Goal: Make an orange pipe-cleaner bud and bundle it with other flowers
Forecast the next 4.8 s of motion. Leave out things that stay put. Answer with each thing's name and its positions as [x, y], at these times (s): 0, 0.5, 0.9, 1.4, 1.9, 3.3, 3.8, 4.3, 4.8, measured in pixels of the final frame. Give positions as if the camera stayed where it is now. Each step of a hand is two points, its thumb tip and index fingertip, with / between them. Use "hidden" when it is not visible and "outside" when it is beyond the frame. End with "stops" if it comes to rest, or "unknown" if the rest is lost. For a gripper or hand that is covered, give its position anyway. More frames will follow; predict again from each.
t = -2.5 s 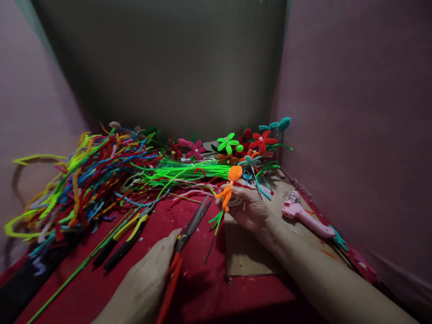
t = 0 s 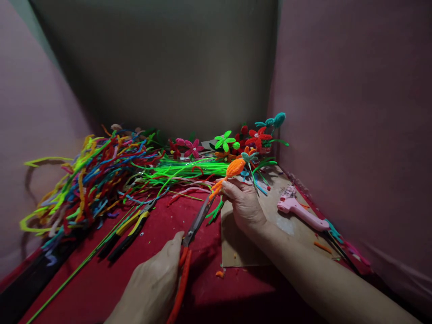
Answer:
orange pipe-cleaner bud on a green stem: [230, 173] [225, 177] [226, 178] [228, 178] [230, 177] [238, 185] [236, 190] [229, 186] [224, 186]
scissors with yellow and red handles: [189, 237] [159, 226] [171, 236] [170, 233] [176, 241] [191, 265] [190, 264] stops
left hand: [168, 262]/[186, 236] [154, 242]/[162, 224] [164, 260]/[175, 231] [157, 254]/[168, 225] [174, 263]/[185, 236] [189, 294]/[198, 251] unknown
right hand: [224, 184]/[220, 183] [226, 186]/[219, 186] [229, 189]/[220, 189] [231, 189]/[226, 190] [233, 188]/[226, 189] [240, 201]/[236, 204] [236, 206]/[230, 210] [228, 203]/[222, 202] [221, 202]/[215, 201]

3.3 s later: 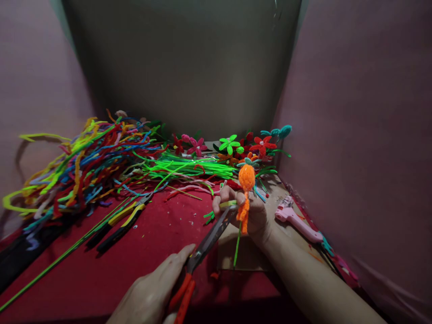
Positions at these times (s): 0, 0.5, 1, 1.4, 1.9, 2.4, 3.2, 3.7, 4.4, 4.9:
orange pipe-cleaner bud on a green stem: [246, 187] [245, 192] [239, 187] [233, 186] [230, 188] [229, 189] [222, 185] [226, 182] stops
scissors with yellow and red handles: [194, 261] [192, 260] [190, 259] [189, 258] [189, 256] [191, 254] [177, 235] [170, 226] [161, 215] [161, 215]
right hand: [248, 203]/[242, 206] [243, 207]/[236, 211] [236, 203]/[229, 202] [228, 201]/[222, 200] [226, 204]/[220, 201] [225, 205]/[217, 203] [218, 198]/[216, 196] [223, 191]/[221, 191] [218, 193]/[218, 194] [218, 193]/[215, 194]

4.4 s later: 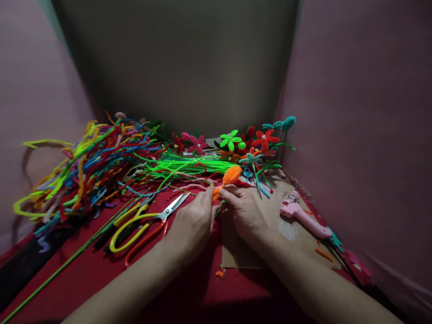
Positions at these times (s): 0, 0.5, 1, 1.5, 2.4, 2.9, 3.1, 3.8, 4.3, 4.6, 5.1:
left hand: [214, 205]/[214, 188] [215, 197]/[215, 206] [220, 195]/[218, 205] [214, 198]/[216, 209] [213, 195]/[213, 205] [214, 203]/[213, 209] [214, 199]/[212, 210] [216, 200]/[213, 211] [217, 203]/[214, 213] [216, 199]/[217, 207] [209, 194]/[210, 193]
right hand: [220, 192]/[219, 192] [220, 191]/[217, 193] [221, 192]/[218, 190] [217, 198]/[212, 195] [217, 194]/[212, 196] [216, 194]/[214, 200] [216, 195]/[211, 198] [215, 196]/[213, 198] [217, 195]/[212, 195] [216, 198]/[207, 192] [216, 198]/[211, 194]

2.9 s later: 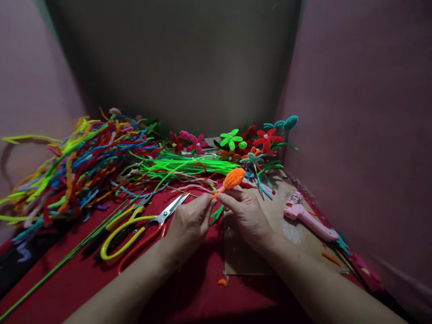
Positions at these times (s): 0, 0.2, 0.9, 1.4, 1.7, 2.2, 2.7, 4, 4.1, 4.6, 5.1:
orange pipe-cleaner bud on a green stem: [229, 183] [228, 182] [228, 181] [229, 181] [228, 180] [232, 181] [223, 189] [236, 183] [235, 182] [237, 181] [232, 182]
left hand: [216, 205]/[215, 212] [217, 200]/[214, 213] [219, 202]/[215, 213] [219, 205]/[217, 216] [218, 201]/[220, 210] [212, 196]/[212, 195] [204, 192]/[206, 201] [215, 205]/[219, 203] [215, 204]/[219, 204] [219, 208]/[222, 211] [219, 206]/[215, 216]
right hand: [219, 195]/[217, 201] [219, 197]/[213, 200] [218, 198]/[216, 200] [220, 196]/[214, 197] [219, 199]/[209, 194] [219, 199]/[213, 196] [213, 209]/[208, 208] [223, 196]/[220, 198] [222, 196]/[219, 200] [225, 201]/[217, 195] [219, 197]/[219, 200]

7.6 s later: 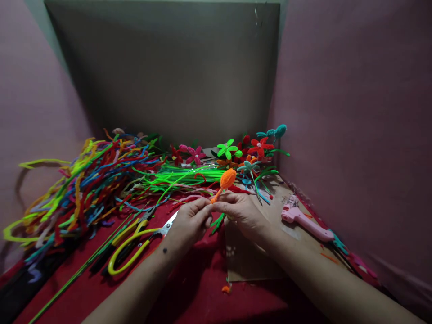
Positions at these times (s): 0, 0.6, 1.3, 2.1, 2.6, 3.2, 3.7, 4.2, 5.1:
left hand: [217, 204]/[213, 214] [220, 197]/[221, 205] [218, 204]/[221, 211] [216, 207]/[219, 209] [215, 207]/[217, 209] [212, 210]/[215, 207] [218, 204]/[218, 214] [218, 210]/[220, 216] [218, 214]/[221, 217]
right hand: [214, 205]/[213, 208] [222, 194]/[220, 196] [222, 201]/[222, 201] [219, 202]/[216, 200] [220, 203]/[218, 200] [220, 202]/[217, 201] [221, 203]/[217, 204] [218, 203]/[219, 206] [219, 202]/[221, 205]

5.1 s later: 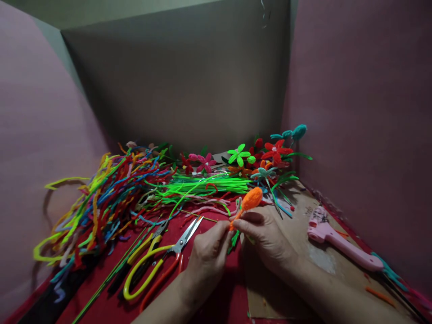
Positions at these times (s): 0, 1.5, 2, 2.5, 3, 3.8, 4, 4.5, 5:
left hand: [234, 235]/[237, 237] [236, 227]/[238, 238] [229, 230]/[232, 238] [232, 235]/[239, 231] [230, 233]/[235, 234] [231, 233]/[233, 238] [229, 230]/[233, 236] [236, 226]/[235, 237] [239, 231]/[237, 239]
right hand: [235, 223]/[237, 226] [236, 224]/[231, 224] [235, 223]/[232, 223] [236, 222]/[236, 225] [233, 223]/[234, 231] [232, 225]/[233, 226] [230, 228]/[228, 225] [235, 225]/[235, 227] [236, 224]/[238, 227]

